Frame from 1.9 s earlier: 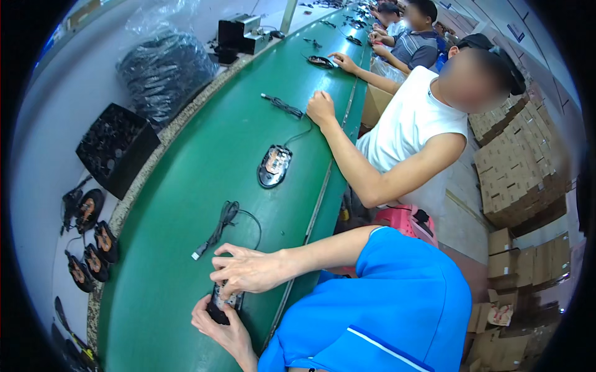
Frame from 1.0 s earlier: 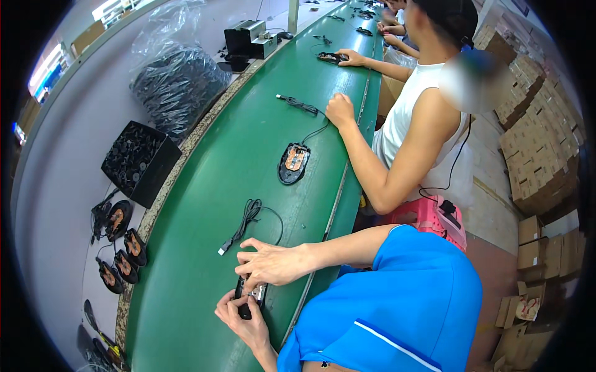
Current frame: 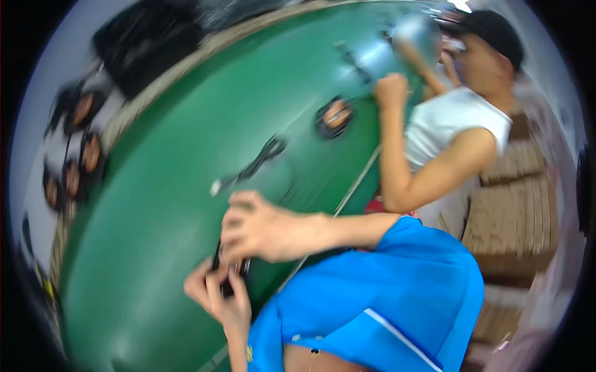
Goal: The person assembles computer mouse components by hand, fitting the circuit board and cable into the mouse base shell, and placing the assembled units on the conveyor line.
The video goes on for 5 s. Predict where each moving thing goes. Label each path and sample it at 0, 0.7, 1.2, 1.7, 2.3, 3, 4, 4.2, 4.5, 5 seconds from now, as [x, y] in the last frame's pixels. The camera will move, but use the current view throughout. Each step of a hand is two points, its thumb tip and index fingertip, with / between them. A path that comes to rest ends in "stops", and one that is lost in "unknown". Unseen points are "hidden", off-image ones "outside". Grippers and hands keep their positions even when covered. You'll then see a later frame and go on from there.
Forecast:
open black wired mouse base with circuit board: [231, 268] [242, 248] [243, 244] [235, 231] [236, 225] [229, 223] [246, 216] [264, 218] stops
left hand: [231, 273]/[227, 273] [248, 264]/[238, 258] [250, 259]/[240, 243] [247, 239]/[241, 220] [241, 236]/[234, 216] [237, 233]/[228, 216] [243, 231]/[231, 215] [246, 229]/[236, 211] [225, 237]/[219, 221] [233, 254]/[222, 242]
right hand: [242, 253]/[223, 254] [257, 251]/[219, 237] [256, 244]/[223, 228] [257, 200]/[260, 196] [255, 195]/[258, 197] [284, 185]/[282, 160] [275, 138]/[274, 115] [289, 134]/[290, 110] [282, 137]/[283, 113] [281, 194]/[279, 175]

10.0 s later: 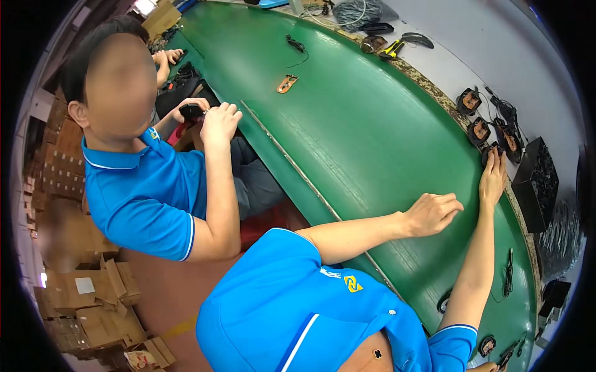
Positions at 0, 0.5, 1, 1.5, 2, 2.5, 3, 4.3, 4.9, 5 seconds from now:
left hand: [452, 212]/[458, 209] [458, 215]/[464, 213] [472, 208]/[481, 207] [475, 197]/[480, 191] [474, 188]/[478, 183] [474, 189]/[479, 183] [475, 181]/[478, 176] [476, 184]/[479, 181] stops
right hand: [490, 159]/[496, 151] [497, 164]/[504, 157] [507, 155]/[515, 156] [457, 227]/[465, 214] [544, 282]/[552, 271] [477, 228]/[477, 224] [412, 222]/[409, 218] [407, 220]/[406, 209] [406, 219]/[407, 209] [408, 223]/[409, 213]

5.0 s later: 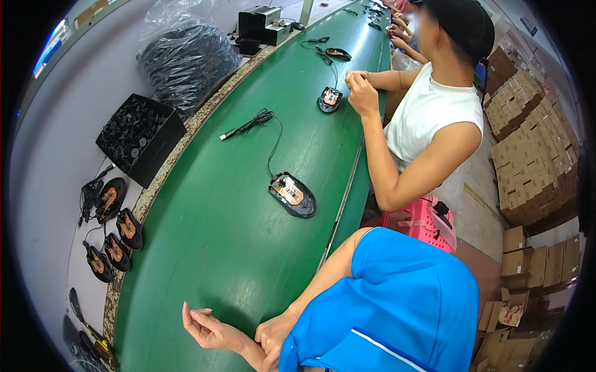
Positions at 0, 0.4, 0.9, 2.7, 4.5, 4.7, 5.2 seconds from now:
left hand: [191, 314]/[184, 304] [198, 339]/[188, 329] [226, 335]/[216, 333] unknown
right hand: [268, 360]/[258, 364] outside outside outside [270, 355]/[263, 362] [266, 353]/[264, 354] [264, 352]/[271, 337]

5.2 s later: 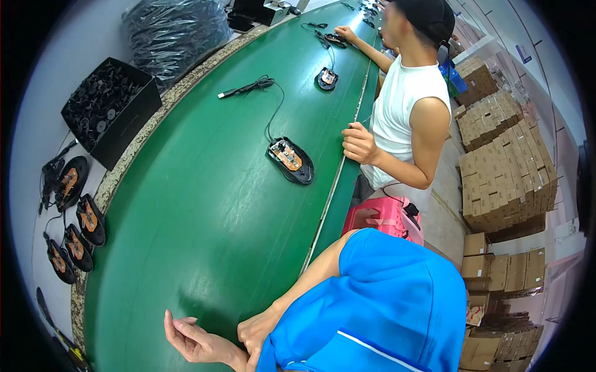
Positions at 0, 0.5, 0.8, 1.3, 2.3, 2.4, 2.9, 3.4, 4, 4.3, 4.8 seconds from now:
orange circuit board with black USB cable: outside outside outside outside outside outside [279, 354] outside [235, 358] [210, 353] [222, 339]
left hand: [174, 324]/[165, 311] [179, 326]/[170, 313] [204, 347]/[192, 340] [222, 371]/outside outside outside outside/[251, 367] outside outside outside outside/[213, 371]
right hand: [255, 362]/[260, 346] [258, 361]/[262, 349] outside outside outside outside [299, 347]/[235, 334] outside [260, 334]/[249, 333] [258, 354]/[247, 357] [250, 341]/[233, 337]

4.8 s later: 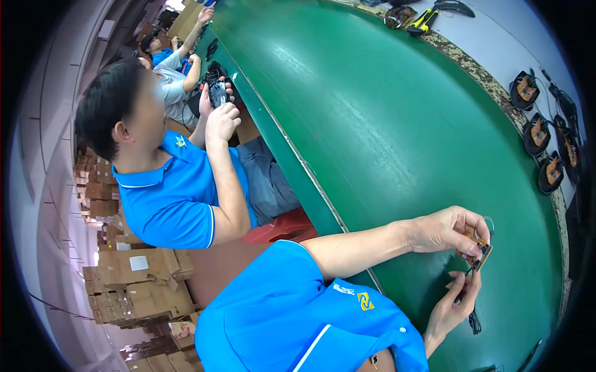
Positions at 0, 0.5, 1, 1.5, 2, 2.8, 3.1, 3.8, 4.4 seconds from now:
orange circuit board with black USB cable: [477, 255] [482, 249] [477, 227] [474, 219] [483, 252] [480, 249] [479, 245] [468, 262] [456, 283]
left hand: [471, 255]/[483, 246] [481, 248]/[491, 237] [473, 238]/[488, 228] [466, 237]/[481, 226] [471, 262]/[484, 255] [483, 258]/[495, 249] [485, 255]/[499, 241] [473, 268]/[488, 259] [464, 279]/[462, 281]
right hand: [460, 277]/[470, 263] [468, 282]/[478, 266] [462, 286]/[474, 271] [487, 302]/[495, 292] [489, 311]/[502, 304] [492, 265]/[509, 256] [480, 272]/[502, 254] [458, 277]/[486, 265] [443, 294]/[466, 281]

